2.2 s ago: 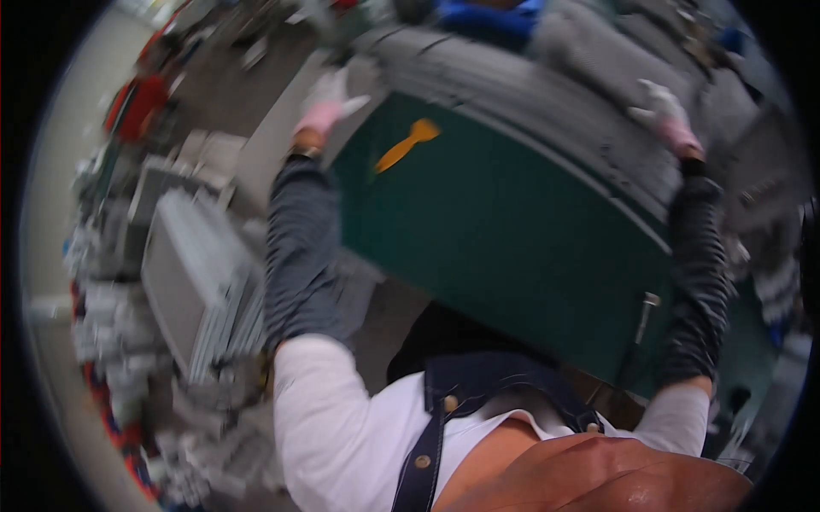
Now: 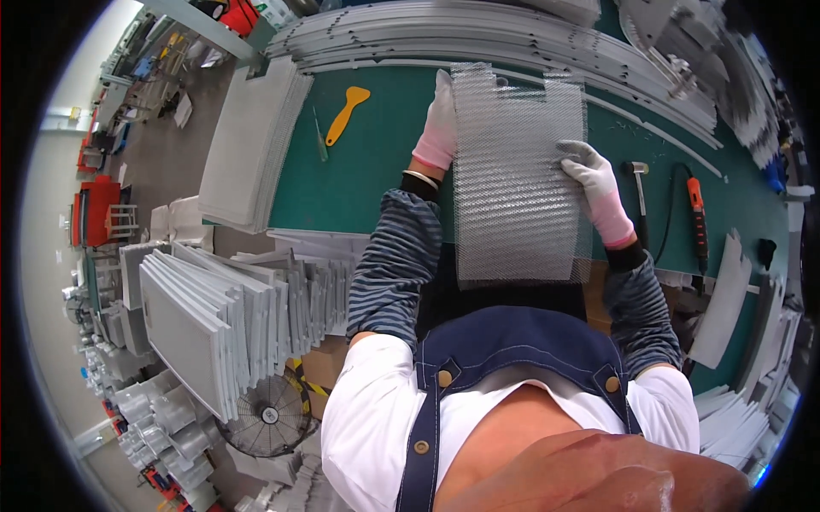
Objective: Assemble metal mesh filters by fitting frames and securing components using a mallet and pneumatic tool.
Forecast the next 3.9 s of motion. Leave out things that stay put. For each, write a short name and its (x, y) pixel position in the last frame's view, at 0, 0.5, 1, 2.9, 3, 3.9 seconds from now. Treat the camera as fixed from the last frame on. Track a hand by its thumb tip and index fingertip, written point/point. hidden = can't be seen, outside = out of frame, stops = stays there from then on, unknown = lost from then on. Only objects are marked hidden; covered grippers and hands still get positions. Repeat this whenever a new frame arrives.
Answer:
notched metal mesh sheet: (519, 177) (519, 179) (493, 184) (518, 192) (512, 191) (538, 265)
left hand: (482, 93)/(491, 80) (477, 93)/(482, 87) (449, 84)/(462, 77) (452, 75)/(474, 67) (449, 74)/(467, 65) (470, 144)/(490, 123)
right hand: (564, 160)/(559, 146) (566, 179)/(563, 167) (707, 284)/(729, 287) (569, 174)/(574, 159) (566, 173)/(577, 155) (596, 207)/(595, 191)

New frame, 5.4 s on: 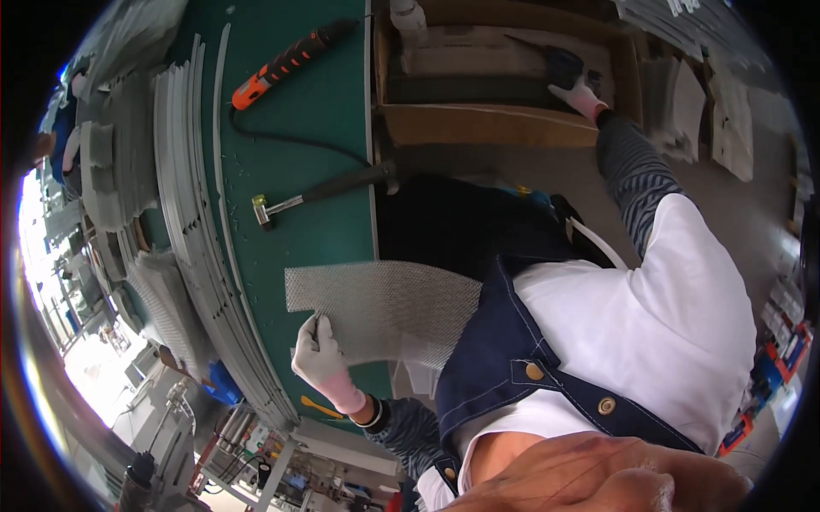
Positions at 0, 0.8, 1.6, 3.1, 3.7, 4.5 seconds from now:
notched metal mesh sheet: (382, 314) (384, 312) (380, 332) (393, 322) (397, 326) (380, 341)
stack of gray-brown handle plates: hidden hidden (509, 101) (244, 130) (222, 176) (222, 176)
gray-brown handle plate: hidden hidden hidden hidden (280, 298) (301, 312)
left hand: (322, 322)/(317, 319) (325, 321)/(319, 317) (323, 343)/(315, 342) (325, 304)/(322, 305) (335, 299)/(295, 298) (314, 346)/(301, 340)
right hand: (552, 88)/(579, 66) (521, 91)/(541, 83) (496, 108)/(526, 85) (230, 140)/(218, 129) (277, 291)/(270, 295) (296, 313)/(293, 312)

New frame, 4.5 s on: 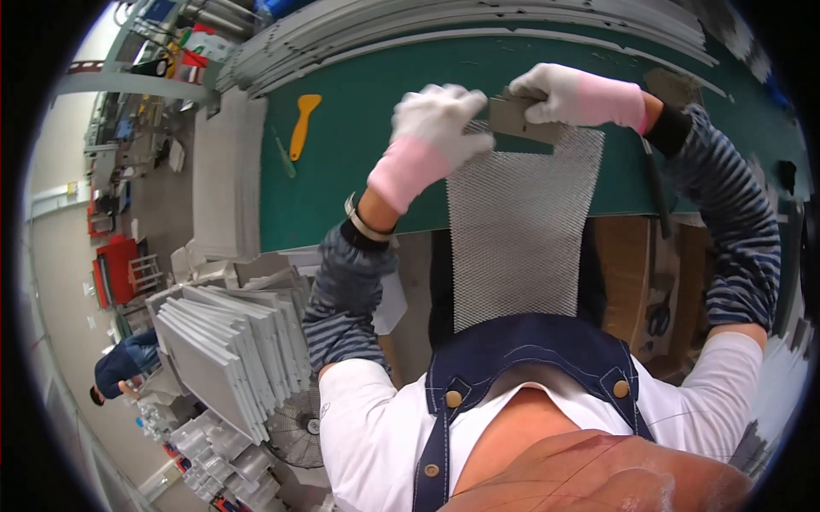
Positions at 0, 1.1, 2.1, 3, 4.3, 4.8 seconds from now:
notched metal mesh sheet: (519, 224) (528, 224) (504, 224) (503, 215) (530, 241) (536, 253)
gray-brown handle plate: (525, 119) (520, 139) (528, 126) (524, 130) (556, 162) (575, 180)
long aluminum frame strip: (528, 32) (528, 32) (528, 32) (487, 34) (521, 118) (538, 129)
left hand: (486, 132)/(491, 114) (496, 136)/(504, 125) (507, 147)/(520, 102) (424, 124)/(436, 122) (458, 151)/(465, 109) (453, 163)/(440, 101)
right hand: (531, 115)/(515, 106) (538, 167)/(532, 147) (540, 133)/(538, 126) (605, 45)/(593, 30) (618, 138)/(598, 133) (662, 180)/(654, 166)

